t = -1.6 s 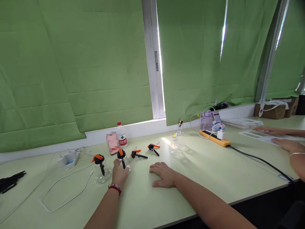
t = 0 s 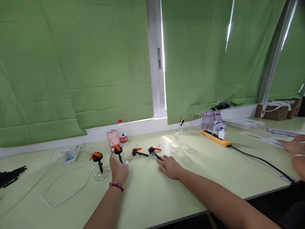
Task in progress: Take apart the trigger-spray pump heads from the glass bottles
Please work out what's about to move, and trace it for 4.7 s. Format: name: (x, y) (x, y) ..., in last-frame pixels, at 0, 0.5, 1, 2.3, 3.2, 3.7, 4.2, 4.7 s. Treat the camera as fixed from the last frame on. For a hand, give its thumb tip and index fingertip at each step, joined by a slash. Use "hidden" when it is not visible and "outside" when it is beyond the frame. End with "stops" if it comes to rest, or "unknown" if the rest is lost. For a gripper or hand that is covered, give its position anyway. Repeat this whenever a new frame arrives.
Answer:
orange-black trigger pump head: (154, 151) (148, 176) (146, 173) (143, 166) (140, 165) (140, 166) (141, 166) (144, 167)
clear glass bottle: (176, 146) (176, 146) (177, 146) (171, 150) (171, 150) (168, 161) (161, 163) (157, 165)
right hand: (159, 167)/(156, 160) (168, 188)/(161, 183) (174, 153)/(181, 145) (169, 159)/(172, 147) (172, 159)/(173, 146) (174, 162)/(170, 151) (165, 167)/(162, 155) (161, 169)/(158, 158)

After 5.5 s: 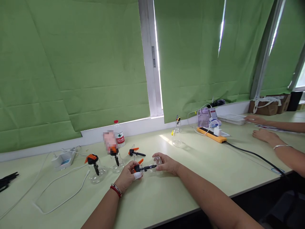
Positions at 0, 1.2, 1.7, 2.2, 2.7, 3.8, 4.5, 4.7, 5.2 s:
right hand: (157, 170)/(153, 157) (154, 160)/(152, 161) (157, 167)/(155, 158) (158, 160)/(154, 160) (157, 158)/(156, 165) (159, 163)/(155, 159) unknown

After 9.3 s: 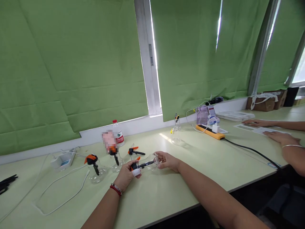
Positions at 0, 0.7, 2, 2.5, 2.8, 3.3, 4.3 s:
right hand: (159, 168)/(153, 154) (157, 165)/(153, 153) (158, 164)/(154, 158) (157, 161)/(153, 157) (157, 161)/(153, 157) (157, 164)/(153, 156) (156, 157)/(154, 162)

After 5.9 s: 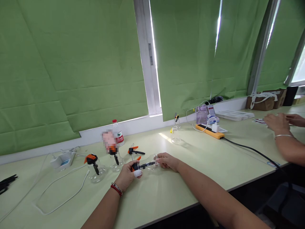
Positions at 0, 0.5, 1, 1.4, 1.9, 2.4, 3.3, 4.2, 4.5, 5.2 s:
orange-black trigger pump head: (139, 165) (138, 165) (139, 166) (139, 164) (144, 150) (155, 144) (157, 134) stops
clear glass bottle: (152, 163) (152, 163) (152, 163) (153, 163) (154, 161) (156, 155) (158, 143) stops
orange-black trigger pump head: (134, 151) (134, 151) (134, 151) (134, 151) (134, 151) (134, 151) (136, 150) (140, 163) stops
clear glass bottle: (175, 136) (175, 136) (175, 136) (175, 136) (175, 136) (175, 136) (175, 136) (174, 145) (172, 147) (167, 151)
left hand: (143, 171)/(142, 162) (142, 169)/(141, 161) (143, 170)/(141, 162) (142, 168)/(137, 154) (144, 169)/(140, 155) (142, 171)/(141, 160) (140, 158)/(137, 148) (142, 167)/(141, 155) (141, 171)/(142, 158) (141, 171)/(141, 161)
right hand: (156, 160)/(155, 162) (156, 162)/(152, 152) (156, 163)/(153, 158) (158, 171)/(154, 157) (155, 169)/(153, 154) (157, 163)/(157, 150) (172, 142)/(170, 130) (171, 144)/(176, 138) (173, 157)/(173, 144) (171, 160)/(167, 146)

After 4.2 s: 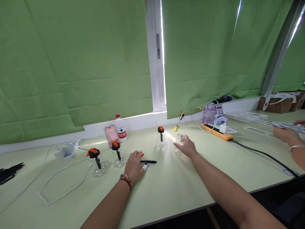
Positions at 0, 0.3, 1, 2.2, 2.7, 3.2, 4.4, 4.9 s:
clear glass bottle: (179, 144) (177, 146) (172, 151) (162, 159) (157, 159) stops
right hand: (175, 142)/(180, 137) (176, 156)/(177, 143) (174, 159)/(171, 145) (167, 157)/(164, 152) (159, 155)/(157, 152) (157, 152)/(155, 150) (158, 146)/(157, 153) (159, 155)/(156, 149)

